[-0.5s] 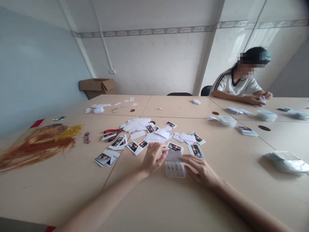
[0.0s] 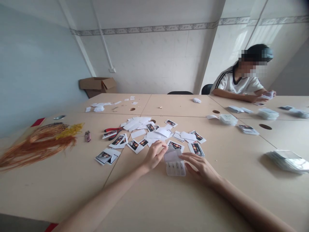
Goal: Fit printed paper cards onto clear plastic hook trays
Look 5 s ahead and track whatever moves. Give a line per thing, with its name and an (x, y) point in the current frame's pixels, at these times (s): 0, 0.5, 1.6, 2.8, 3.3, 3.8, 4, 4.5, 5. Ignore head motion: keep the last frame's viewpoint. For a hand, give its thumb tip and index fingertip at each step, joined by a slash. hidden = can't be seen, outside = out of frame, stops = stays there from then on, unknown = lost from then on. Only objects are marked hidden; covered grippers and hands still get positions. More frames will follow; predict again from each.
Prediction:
printed card with white border: (172, 155) (172, 158) (171, 158) (172, 159) (171, 160) (168, 151) (161, 144) (162, 148) (161, 147)
left hand: (168, 148)/(168, 152) (168, 148)/(168, 152) (167, 147)/(167, 153) (170, 156)/(177, 154) (171, 155)/(173, 157) (171, 159)/(171, 145) (164, 148)/(163, 136) (155, 149)/(166, 140) (164, 151)/(171, 145)
right hand: (188, 165)/(179, 158) (188, 165)/(179, 159) (187, 166)/(178, 159) (188, 164)/(179, 156) (188, 165)/(179, 157) (194, 152)/(191, 143) (194, 151)/(197, 140) (196, 151)/(196, 141) (198, 156)/(200, 146)

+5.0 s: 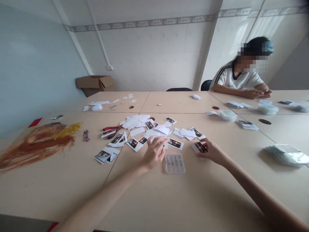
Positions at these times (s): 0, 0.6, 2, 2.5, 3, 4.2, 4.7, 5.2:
printed sticker card: (200, 148) (198, 147) (179, 159) (175, 160) (172, 157) (170, 147) (171, 147) (172, 149)
white backing paper with black outline: hidden hidden hidden (177, 163) (178, 160) (183, 148) (185, 149) (187, 149)
left hand: (163, 148)/(171, 142) (171, 158)/(177, 152) (177, 164)/(181, 162) (175, 161)/(179, 157) (169, 155)/(174, 150) (165, 148)/(163, 141) (166, 148)/(164, 143) (167, 149)/(166, 143)
right hand: (197, 152)/(200, 142) (192, 148)/(194, 148) (184, 167)/(184, 169) (183, 167)/(184, 170) (185, 160)/(185, 163) (191, 149)/(191, 151) (192, 148)/(192, 149) (193, 147)/(194, 149)

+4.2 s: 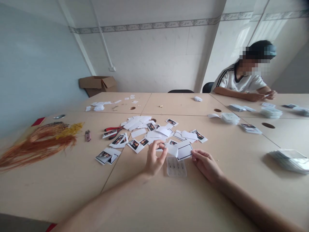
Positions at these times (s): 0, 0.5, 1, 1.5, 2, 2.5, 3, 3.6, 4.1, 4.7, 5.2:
printed sticker card: (172, 150) (173, 150) (174, 152) (175, 152) (166, 145) (172, 154) (179, 164) (183, 182) (171, 154) (179, 159) (180, 168)
white backing paper with black outline: (185, 151) (187, 152) (189, 153) (190, 152) (196, 148) (189, 145) (165, 133) (133, 129) (136, 126) stops
left hand: (166, 150)/(164, 144) (167, 151)/(165, 145) (169, 151)/(167, 146) (169, 152)/(167, 146) (165, 148)/(163, 142) (170, 158)/(172, 149) (175, 170)/(181, 168) (176, 183)/(180, 181) (166, 158)/(171, 153) (176, 169)/(184, 167) (179, 176)/(183, 167)
right hand: (193, 152)/(192, 155) (194, 151)/(194, 152) (195, 150)/(196, 153) (196, 149)/(198, 153) (200, 147)/(203, 150) (197, 148)/(198, 147) (169, 135)/(172, 136) (143, 125)/(143, 125) (190, 156)/(189, 154) (182, 163)/(179, 159) (182, 164)/(181, 164)

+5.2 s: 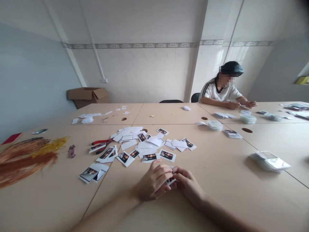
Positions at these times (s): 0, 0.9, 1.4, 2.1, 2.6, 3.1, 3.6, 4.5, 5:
printed sticker card: (171, 180) (170, 181) (171, 171) (175, 176) (175, 179) (175, 179) (174, 179) (171, 174) (172, 175)
left hand: (170, 188)/(174, 179) (164, 175)/(168, 176) (166, 171)/(163, 166) (169, 171)/(165, 167) (169, 172)/(165, 167) (169, 172)/(165, 169) (171, 176)/(165, 168) (171, 174)/(168, 173) (171, 174)/(169, 174)
right hand: (173, 175)/(172, 175) (173, 181)/(167, 179) (178, 170)/(176, 167) (173, 179)/(170, 177) (172, 182)/(171, 180) (174, 183)/(169, 179) (174, 186)/(169, 182) (176, 182)/(171, 180) (174, 182)/(171, 178)

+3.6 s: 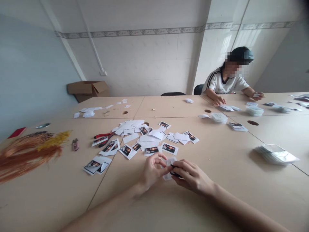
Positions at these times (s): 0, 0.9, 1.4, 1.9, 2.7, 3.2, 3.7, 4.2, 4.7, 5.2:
clear plastic hook tray: (168, 173) (168, 173) (168, 173) (168, 173) (168, 173) (168, 173) (173, 169) (174, 177) (176, 180) (176, 176)
printed sticker card: (176, 171) (173, 166) (173, 167) (173, 165) (173, 167) (176, 166) (184, 160) (180, 168) stops
left hand: (172, 168)/(167, 160) (172, 166)/(170, 165) (173, 166)/(171, 166) (174, 166)/(171, 164) (171, 162)/(172, 166) (165, 158)/(165, 153) (174, 181)/(170, 163) (177, 190)/(177, 161) (179, 192)/(179, 162) (177, 184)/(177, 161)
right hand: (176, 177)/(171, 173) (177, 174)/(173, 172) (176, 173)/(173, 170) (177, 172)/(172, 168) (176, 174)/(172, 170) (178, 172)/(172, 167) (180, 163)/(177, 158) (177, 172)/(172, 163) stops

